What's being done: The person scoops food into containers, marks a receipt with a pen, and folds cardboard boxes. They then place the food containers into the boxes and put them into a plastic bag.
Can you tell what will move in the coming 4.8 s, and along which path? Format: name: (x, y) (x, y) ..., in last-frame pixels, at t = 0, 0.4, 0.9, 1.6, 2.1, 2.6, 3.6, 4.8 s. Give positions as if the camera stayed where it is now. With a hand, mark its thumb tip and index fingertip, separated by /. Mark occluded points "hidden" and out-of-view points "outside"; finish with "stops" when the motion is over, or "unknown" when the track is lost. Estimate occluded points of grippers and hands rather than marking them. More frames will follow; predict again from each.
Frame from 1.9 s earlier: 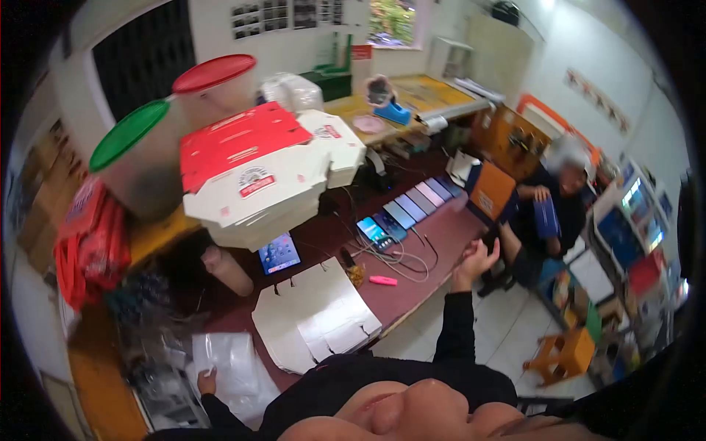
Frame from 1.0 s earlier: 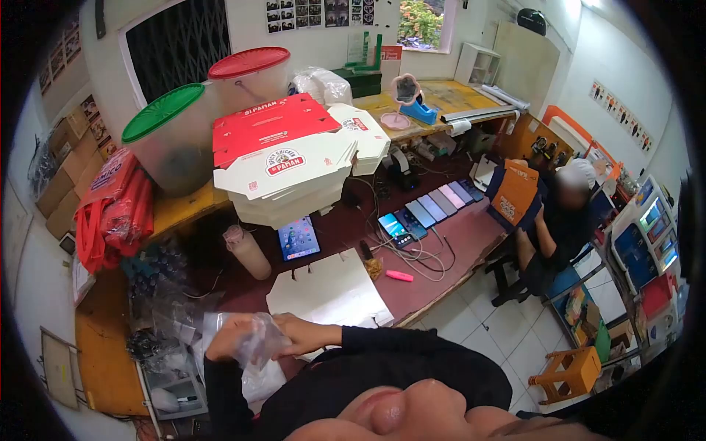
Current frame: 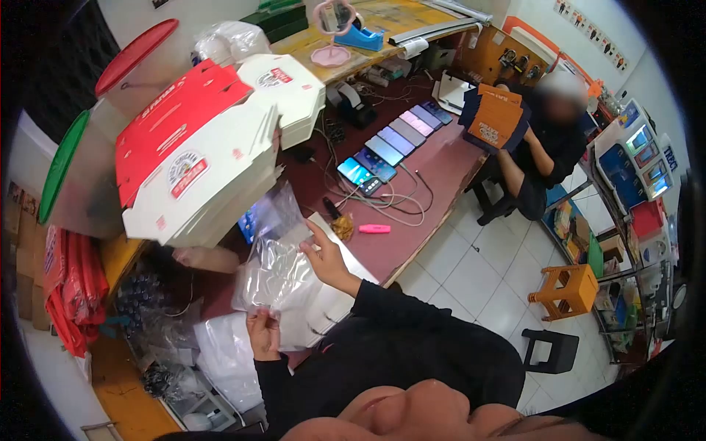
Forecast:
clear plastic bag: (274, 265) (361, 217) (414, 161) (395, 153) (416, 170) (366, 209) (402, 144) (391, 153)
white printed receipt: (349, 95) (349, 95) (349, 95) (349, 95) (349, 95) (357, 103) (382, 127) (374, 132)
left hand: (262, 306)/(261, 302) (373, 220)/(366, 207) (411, 162)/(413, 167) (398, 161)/(395, 160) (396, 165)/(396, 164) (359, 236)/(360, 231) (405, 75)/(404, 77) (389, 95)/(380, 76)
right hand: (303, 246)/(307, 221) (392, 214)/(391, 199) (433, 169)/(433, 161) (428, 141)/(425, 136) (418, 149)/(415, 147) (357, 96)/(358, 95) (453, 137)/(440, 125) (466, 124)/(465, 128)

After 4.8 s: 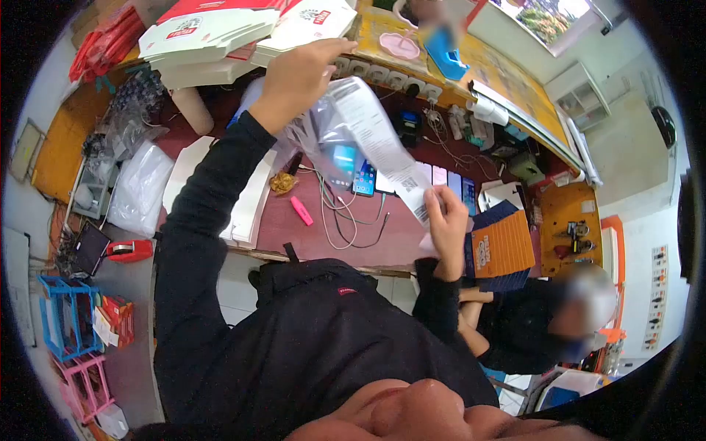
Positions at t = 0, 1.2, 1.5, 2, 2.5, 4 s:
clear plastic bag: (320, 138) (361, 200) (377, 205) (407, 214) (406, 216) (287, 223)
white printed receipt: (375, 138) (434, 178) (532, 248) (419, 173) (412, 174) hidden
left hand: (351, 78)/(360, 56) (371, 177)/(369, 177) (397, 242)/(406, 237) (417, 194)/(426, 164) (406, 176)/(409, 189) (276, 205)/(277, 196)
right hand: (429, 192)/(428, 198) (486, 194)/(488, 190) (563, 291)/(563, 284) (403, 195)/(405, 190) (434, 167)/(420, 155) (520, 121)/(522, 121)

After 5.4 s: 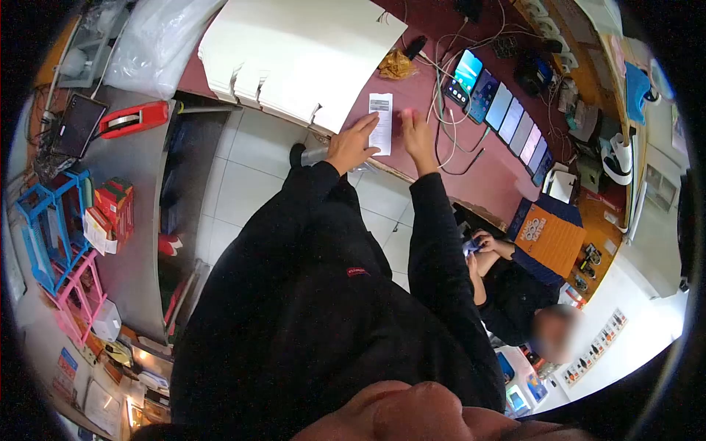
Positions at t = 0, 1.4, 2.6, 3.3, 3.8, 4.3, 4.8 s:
clear plastic bag: (320, 157) (316, 156) (316, 154) (318, 154) (317, 151) (325, 155) (344, 242)
white printed receipt: (379, 123) (378, 122) (379, 122) (380, 122) (379, 121) (385, 122) (317, 219)
pink highlighter: (406, 117) (402, 137) (402, 153) (403, 140) (401, 125) (408, 135) (417, 180)
left hand: (377, 149)/(380, 120) (379, 151)/(373, 108) (379, 153)/(375, 108) (382, 156)/(376, 110) (382, 154)/(375, 108) (383, 154)/(380, 111) (322, 230)/(290, 211)
right hand: (406, 111)/(406, 117) (397, 135)/(402, 131) (396, 147)/(400, 148) (420, 118)/(428, 112) (397, 130)/(402, 112) (396, 133)/(402, 120) (330, 213)/(321, 199)

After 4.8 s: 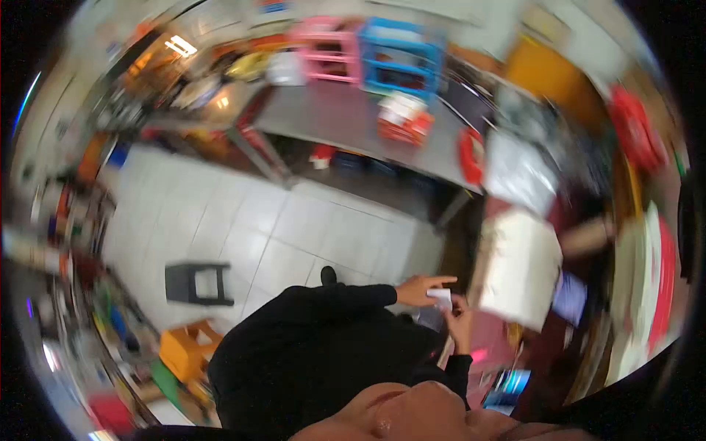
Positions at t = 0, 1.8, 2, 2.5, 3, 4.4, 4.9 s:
clear plastic bag: (428, 320) (163, 193) (152, 178) (143, 159) (149, 148) (207, 141) (303, 153)
white printed receipt: (440, 299) (121, 64) (120, 65) (120, 65) (120, 63) hidden hidden
left hand: (439, 302)/(454, 278) (163, 186)/(165, 190) (149, 171)/(152, 176) (141, 156)/(145, 158) (147, 144)/(150, 146) (207, 143)/(206, 149) (309, 166)/(315, 165)
right hand: (441, 307)/(448, 300) (119, 59)/(118, 59) (118, 60)/(118, 60) (120, 61)/(121, 60) (120, 59)/(119, 58) (203, 147)/(202, 152) (289, 140)/(293, 142)

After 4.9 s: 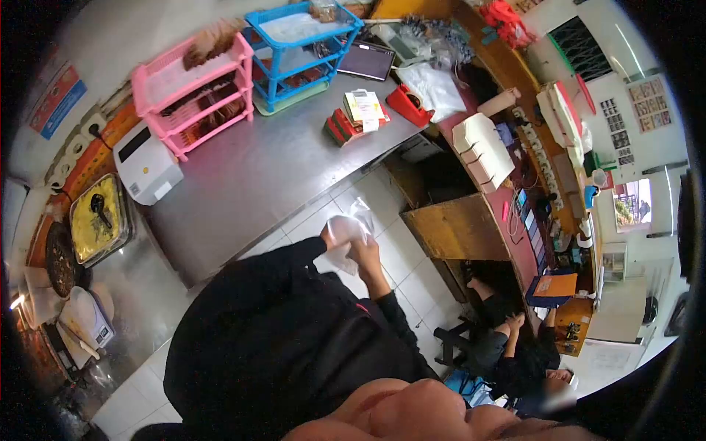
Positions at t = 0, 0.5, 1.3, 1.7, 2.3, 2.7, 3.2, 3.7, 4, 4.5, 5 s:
clear plastic bag: (349, 234) (331, 191) (378, 168) (336, 113) (299, 168) (316, 165) (306, 149) (326, 100) (409, 34) (410, 22) (409, 33)
clear disposable plastic gloves: hidden (425, 40) (425, 40) (425, 40) (422, 31) (418, 44) (433, 27) (443, 20) (425, 20) (431, 16) (432, 20)
left hand: (348, 237)/(347, 230) (279, 187)/(279, 188) (330, 221)/(316, 204) (313, 148)/(295, 130) (322, 200)/(299, 198) (344, 188)/(319, 195) (334, 171)/(308, 177) (332, 107)/(321, 112) (407, 28)/(404, 37) (427, 31)/(414, 24) (424, 39)/(404, 30)
right hand: (352, 240)/(353, 237) (387, 196)/(390, 191) (412, 112)/(393, 107) (359, 98)/(358, 83) (414, 35)/(414, 35) (425, 42)/(422, 41) (440, 19)/(436, 17) (446, 17)/(441, 12) (426, 28)/(418, 25) (438, 28)/(433, 27) (433, 30)/(427, 28)

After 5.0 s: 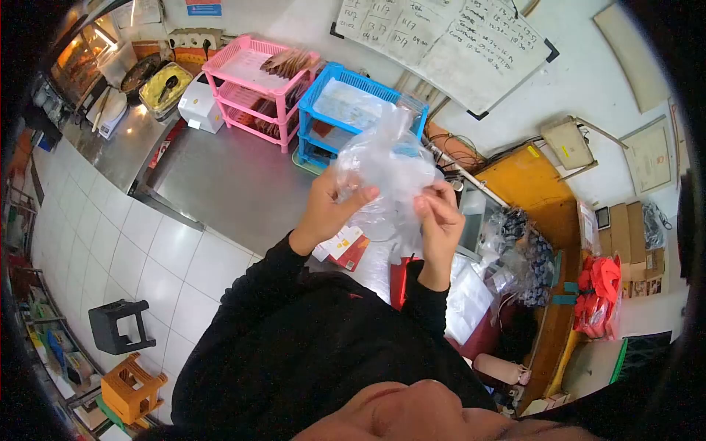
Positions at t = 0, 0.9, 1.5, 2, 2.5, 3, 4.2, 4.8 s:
clear plastic bag: (366, 176) (366, 173) (355, 172) (351, 170) (345, 184) (267, 217) (257, 220) (252, 221)
clear disposable plastic gloves: (397, 176) (406, 190) (474, 208) (391, 200) (341, 220) (274, 208) hidden hidden
white and yellow card with order slip: (338, 239) (338, 239) (338, 239) (338, 239) (338, 239) (338, 239) (338, 239) (372, 215)
left hand: (378, 200)/(370, 171) (352, 187)/(356, 178) (336, 174)/(335, 184) (345, 182)/(350, 180) (335, 199)/(342, 181) (229, 227)/(241, 205) (238, 250)/(223, 208) (237, 253)/(219, 211)
right hand: (416, 203)/(416, 195) (456, 194)/(457, 173) (487, 202)/(480, 180) (402, 183)/(408, 169) (368, 217)/(368, 199) (295, 202)/(298, 195) (283, 228)/(300, 196) (334, 236)/(353, 196)

